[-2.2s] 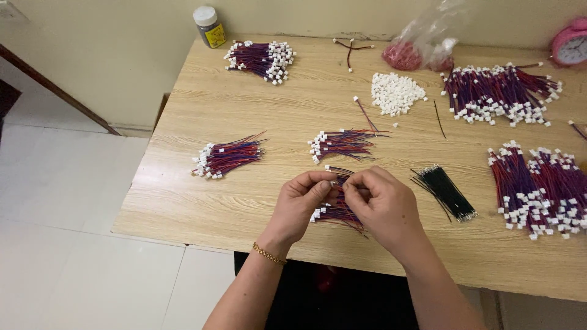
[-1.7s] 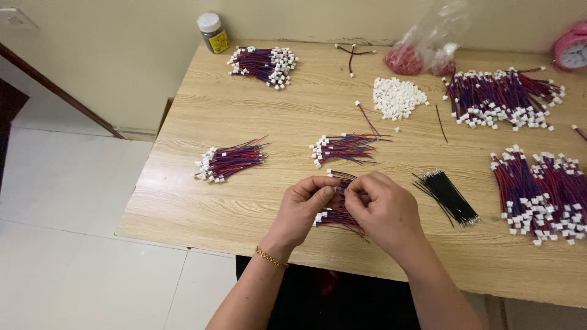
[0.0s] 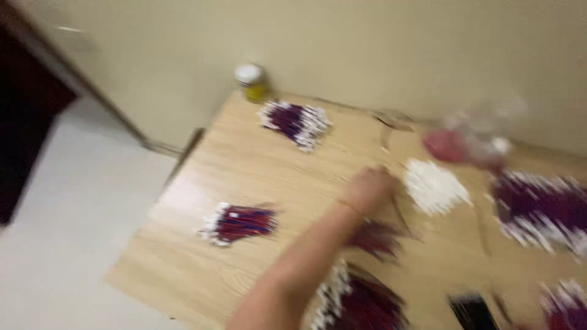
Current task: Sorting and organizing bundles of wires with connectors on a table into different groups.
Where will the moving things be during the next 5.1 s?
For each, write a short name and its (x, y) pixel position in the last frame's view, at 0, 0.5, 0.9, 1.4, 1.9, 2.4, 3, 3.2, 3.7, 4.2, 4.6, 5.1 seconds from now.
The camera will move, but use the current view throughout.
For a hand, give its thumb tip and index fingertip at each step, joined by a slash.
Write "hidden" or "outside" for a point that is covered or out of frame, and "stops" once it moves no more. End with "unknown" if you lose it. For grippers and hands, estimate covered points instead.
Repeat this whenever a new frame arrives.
red and blue wire with white connector: (397, 207) (384, 188) (383, 233) (346, 281) (348, 295) (361, 327) (347, 327) (347, 315) (345, 321) (344, 318) (349, 314) hidden
small bunch of black wires: (501, 307) (467, 305) (431, 304) (371, 301) (384, 321) (385, 327) (379, 327) (369, 316) (372, 316) (366, 309) (363, 308) (474, 281)
left hand: (388, 191)/(388, 187) (373, 184)/(375, 182) (374, 232)/(375, 225) (329, 253)/(334, 247) (326, 269)/(332, 262) (354, 307)/(358, 302) (345, 307)/(347, 295) (338, 301)/(342, 290) (335, 305)/(341, 293) (334, 307)/(340, 295) (341, 304)/(343, 297) (347, 247)/(349, 246)

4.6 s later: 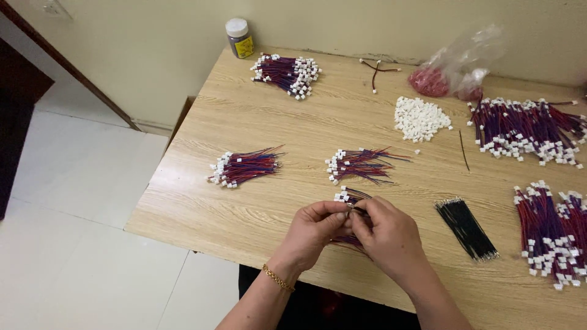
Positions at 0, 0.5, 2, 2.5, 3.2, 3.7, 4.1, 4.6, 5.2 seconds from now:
small bunch of black wires: (363, 214) (454, 178) hidden hidden (359, 214) (362, 212) (360, 212) stops
left hand: (344, 216)/(345, 210) (345, 172)/(347, 172) unknown
right hand: (355, 216)/(355, 210) (444, 180)/(432, 176) unknown

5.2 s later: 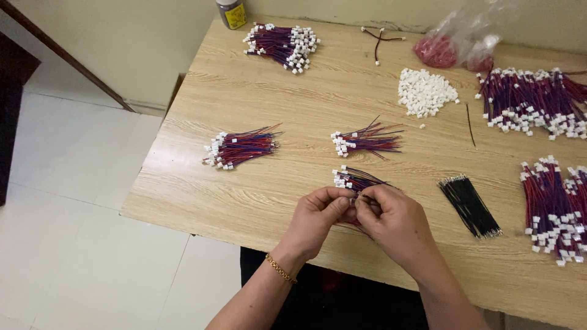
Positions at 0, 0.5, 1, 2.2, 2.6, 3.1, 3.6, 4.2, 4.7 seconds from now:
red and blue wire with white connector: hidden hidden (371, 123) (352, 186) (353, 189) (353, 191) (362, 173) hidden hidden
small bunch of black wires: (371, 203) (383, 176) (394, 170) (377, 193) (371, 194) (368, 196) (390, 177) (421, 178) (420, 182)
left hand: (347, 200)/(351, 195) (354, 154)/(356, 144) (353, 130)/(354, 126) (340, 187)/(341, 181) (339, 187)/(346, 185) (346, 189)/(351, 187) (346, 173)/(347, 170) (351, 146)/(352, 140) (345, 132)/(341, 136)
right hand: (357, 201)/(358, 200) (376, 172)/(374, 177) (384, 171)/(380, 175) (361, 194)/(361, 191) (358, 196)/(358, 192) (357, 197)/(359, 195) (389, 177)/(381, 177) (412, 175)/(408, 170) (409, 182)/(404, 176)

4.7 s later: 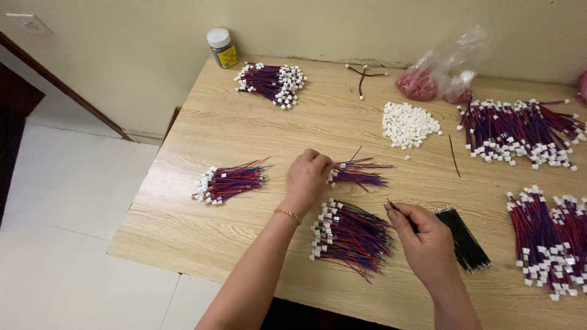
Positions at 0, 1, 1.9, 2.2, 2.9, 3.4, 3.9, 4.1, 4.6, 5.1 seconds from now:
red and blue wire with white connector: (341, 165) (339, 145) (338, 224) (340, 224) (339, 228) stops
small bunch of black wires: (403, 215) (399, 215) (360, 235) stops
left hand: (331, 164)/(327, 167) (322, 147)/(322, 141) (334, 224)/(334, 219) (332, 223)/(334, 220) (331, 231)/(333, 227) (334, 231)/(334, 228) (329, 228)/(336, 222) stops
right hand: (392, 215)/(387, 209) (391, 217)/(388, 210) (343, 232)/(338, 226) (344, 232)/(341, 231) (344, 235)/(343, 232) (347, 230)/(345, 230) (348, 234)/(349, 231) stops

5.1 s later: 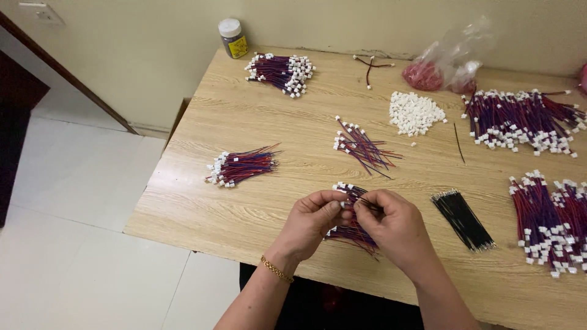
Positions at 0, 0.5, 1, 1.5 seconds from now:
small bunch of black wires: (371, 207) (370, 210) (370, 214) (381, 193)
left hand: (338, 205)/(344, 198) (342, 206)/(349, 200) (348, 213)/(355, 205) (325, 127)/(335, 120)
right hand: (358, 207)/(358, 206) (357, 211)/(360, 209) (360, 213)/(359, 210) (381, 194)/(375, 191)

